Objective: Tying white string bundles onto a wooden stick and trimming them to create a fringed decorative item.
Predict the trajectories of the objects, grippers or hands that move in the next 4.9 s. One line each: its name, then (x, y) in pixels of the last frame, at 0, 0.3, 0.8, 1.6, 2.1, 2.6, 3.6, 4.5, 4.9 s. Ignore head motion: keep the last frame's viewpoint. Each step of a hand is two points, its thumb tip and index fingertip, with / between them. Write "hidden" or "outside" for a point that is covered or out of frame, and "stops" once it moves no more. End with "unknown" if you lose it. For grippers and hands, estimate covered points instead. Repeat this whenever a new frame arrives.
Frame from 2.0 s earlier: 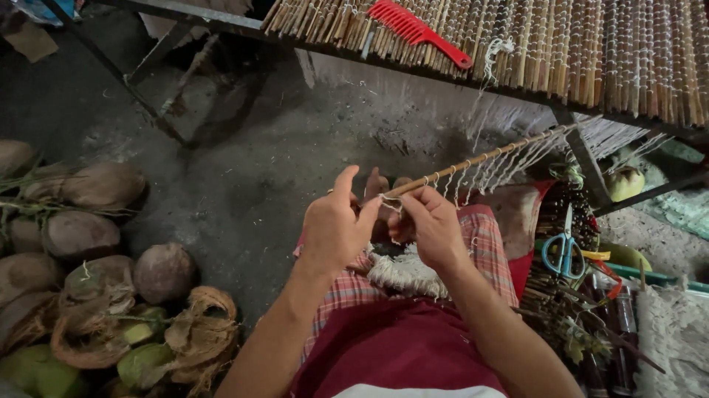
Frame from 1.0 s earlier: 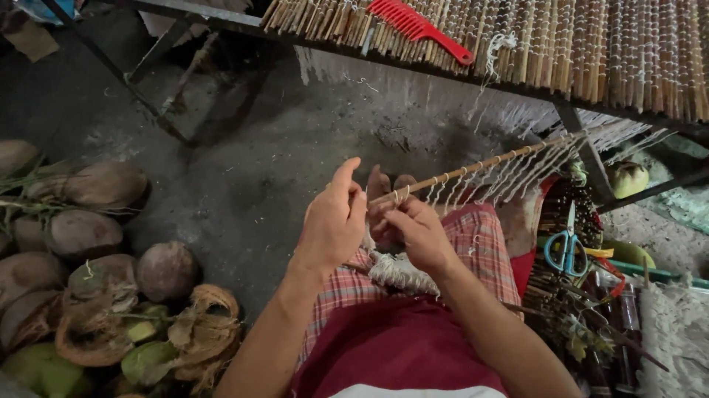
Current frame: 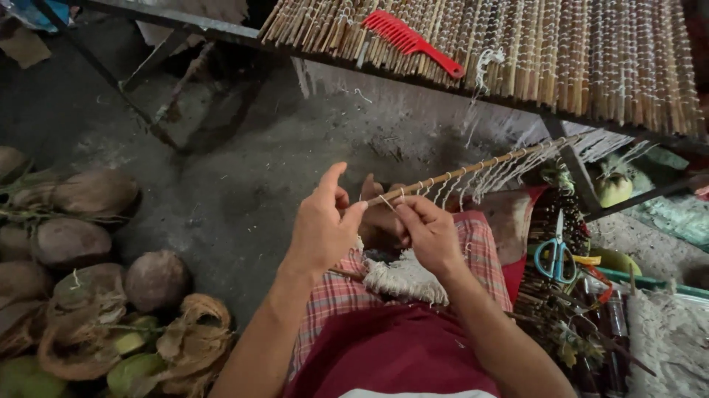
wooden stick with spaced hanging strings: (468, 169) (483, 155) (444, 147) (406, 165) (387, 167) (391, 164) (451, 112) (436, 168) (326, 3)
white string bundle: hidden hidden (330, 222) (287, 218) (283, 211) (262, 199) hidden (337, 310) (337, 310)
left hand: (362, 206)/(344, 167) (357, 192)/(336, 150) (321, 183)/(296, 138) (274, 192)/(265, 161) (262, 180)/(238, 161) (234, 171)/(239, 168) (276, 337)/(280, 344) (281, 205)/(280, 194) (217, 94)/(212, 102)
right hand: (399, 203)/(391, 206) (389, 234)/(384, 241) (548, 151)/(551, 138) (576, 165)/(528, 138) (558, 182)/(532, 152) (575, 213)/(542, 162) (595, 168)/(611, 145) (608, 150)/(584, 130) (448, 234)/(447, 217)

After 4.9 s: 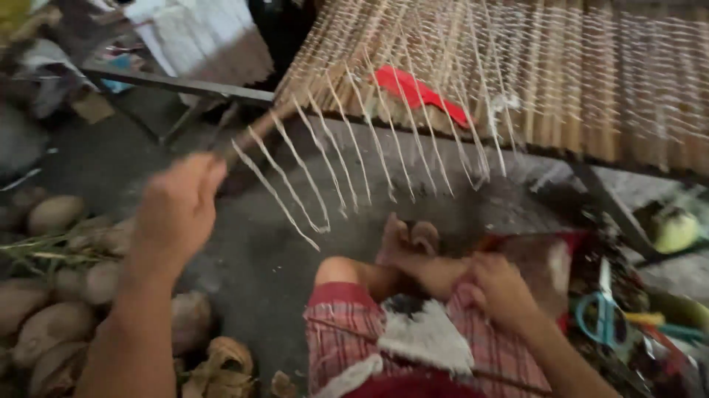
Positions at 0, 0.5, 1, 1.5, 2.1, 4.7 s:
wooden stick with spaced hanging strings: (323, 80) outside outside (297, 22) (310, 26) hidden
white string bundle: (349, 378) hidden hidden hidden hidden (364, 334)
left hand: (220, 172)/(216, 179) outside (216, 36)/(214, 50) (258, 80)/(258, 98) (277, 80)/(279, 87) (348, 347)/(355, 331)
right hand: (470, 291)/(469, 271) (451, 280)/(460, 266) (452, 280)/(465, 262) (453, 280)/(465, 259) (450, 274)/(457, 255) (577, 321)/(589, 329)

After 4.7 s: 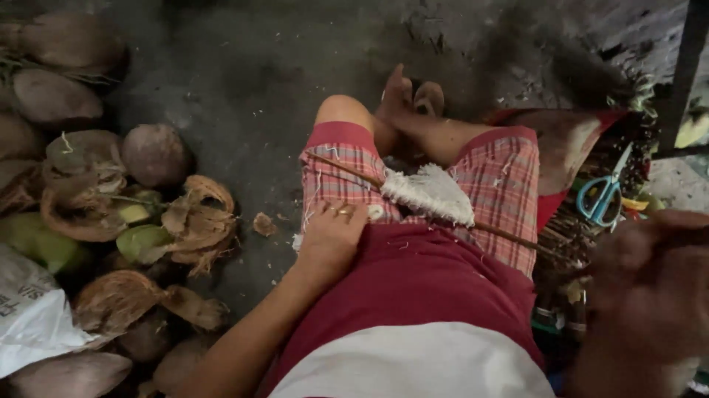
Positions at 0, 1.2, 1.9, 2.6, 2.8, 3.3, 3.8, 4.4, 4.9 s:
wooden stick with thick white fringe: (430, 197) (430, 197) (430, 197) (430, 197) (430, 197) (430, 197) (432, 202) (439, 195) (447, 196)
brown wooden stick: (620, 260) (423, 222) (421, 197) (453, 88) (515, 67) (589, 49) (488, 173) (456, 123) (460, 123)
white string bundle: (373, 212) (336, 185) (356, 187) (433, 145) (454, 135) (489, 124) (510, 147) (491, 162) (491, 163)
left hand: (353, 223)/(363, 208) (335, 201)/(340, 170) (359, 186)/(378, 181) (387, 182)/(395, 176) (378, 178)/(388, 171) (368, 169)/(373, 150) (383, 197)/(384, 191) (351, 154)/(371, 127) (379, 159)/(374, 132)
right hand: (647, 236)/(653, 245) (479, 266)/(468, 244) (476, 250)/(471, 250) (551, 184)/(538, 169) (573, 184)/(563, 172) (562, 194)/(559, 184) (510, 226)/(511, 222) (499, 223)/(496, 224) (506, 224)/(502, 225)

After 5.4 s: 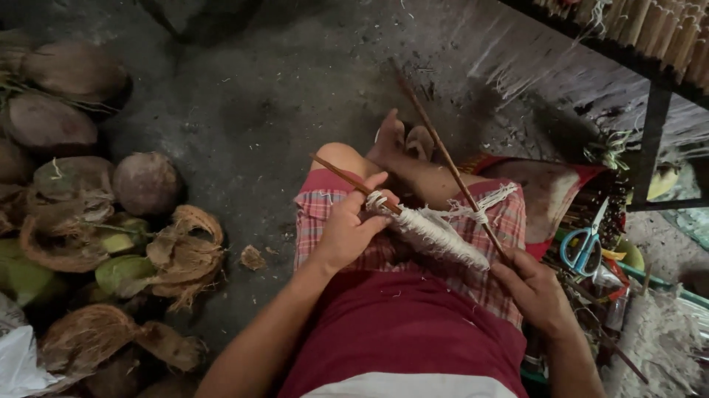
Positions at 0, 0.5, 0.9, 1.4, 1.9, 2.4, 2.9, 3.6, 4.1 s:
wooden stick with thick white fringe: (441, 237) (440, 238) (439, 236) (438, 235) (434, 239) (435, 252) stops
brown wooden stick: (454, 171) (449, 171) (449, 170) (447, 171) (448, 186) (433, 262) (435, 255) (451, 145) hidden
white string bundle: (480, 210) (479, 209) (477, 208) (476, 209) (483, 207) (476, 225) (473, 217) (470, 201) outside
white string bundle: (378, 202) (380, 205) (372, 199) (373, 199) (363, 196) (347, 198) (353, 200) hidden hidden
left hand: (388, 218)/(390, 186) (389, 221)/(399, 200) (378, 214)/(378, 175) (384, 206)/(355, 170) (350, 188)/(307, 161) (293, 183)/(305, 189) (309, 184)/(323, 192) (437, 238)/(436, 231) (418, 248)/(404, 258)
right hand: (496, 267)/(493, 266) (492, 267)/(489, 270) (492, 266)/(489, 265) (492, 266)/(489, 267) (489, 273)/(486, 265) (496, 303)/(490, 289) (497, 301)/(494, 286) (513, 220)/(509, 203) outside

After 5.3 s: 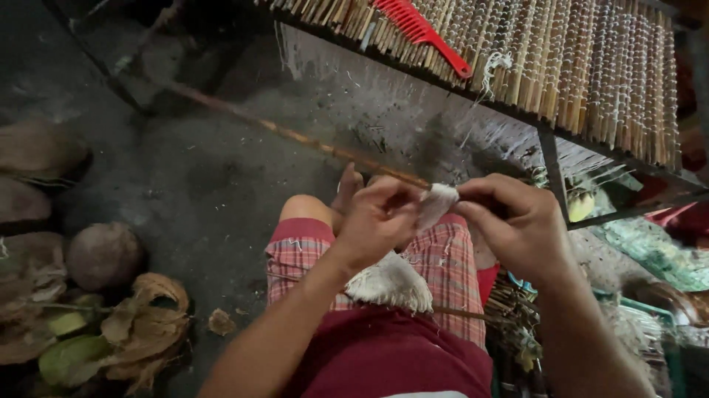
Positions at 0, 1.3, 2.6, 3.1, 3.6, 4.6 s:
brown wooden stick: (321, 147) (340, 117) (321, 367) (344, 358) stops
white string bundle: (436, 205) (447, 180) (367, 274) (378, 282) (386, 283) (393, 301)
blue-handled scissors: (521, 285) (521, 285) (521, 285) (529, 248) (533, 258) (459, 279)
left hand: (424, 207)/(426, 201) (383, 247)/(382, 252) (366, 189)/(370, 202) (399, 247)/(394, 252) (409, 249)/(407, 250) (438, 268)/(436, 281)
right hand: (453, 212)/(452, 195) (472, 165)/(488, 175) (406, 336)/(424, 341) (518, 258)/(523, 254) (525, 261)/(541, 255) (436, 316)/(449, 253)

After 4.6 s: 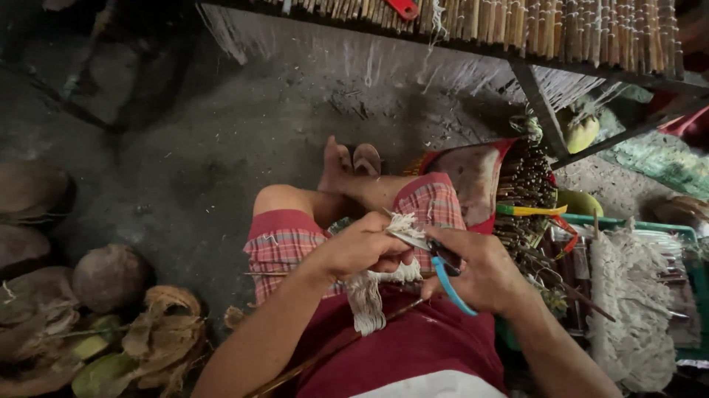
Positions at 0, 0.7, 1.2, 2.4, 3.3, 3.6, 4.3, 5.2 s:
brown wooden stick: (338, 346) (338, 346) (338, 346) (338, 346) (338, 346) (338, 346) (392, 307) (282, 81)
white string bundle: (366, 293) (364, 296) (366, 294) (369, 295) (374, 293) (372, 294) (386, 295) (325, 156)
blue-handled scissors: (434, 256) (434, 258) (440, 252) (437, 260) (439, 253) (442, 250) (523, 205) (522, 233)
left hand: (409, 249)/(409, 263) (408, 260)/(397, 266) (402, 256)/(391, 264) (405, 233)/(389, 252) (411, 240)/(395, 260) (406, 234)/(398, 256) (398, 305)/(373, 301) (306, 224)/(312, 223)
right hand: (414, 300)/(420, 229) (424, 299)/(428, 251) (419, 294)/(425, 249) (416, 310)/(419, 253) (416, 304)/(417, 240) (414, 290)/(423, 249) (515, 215)/(532, 217) (390, 237)/(381, 232)

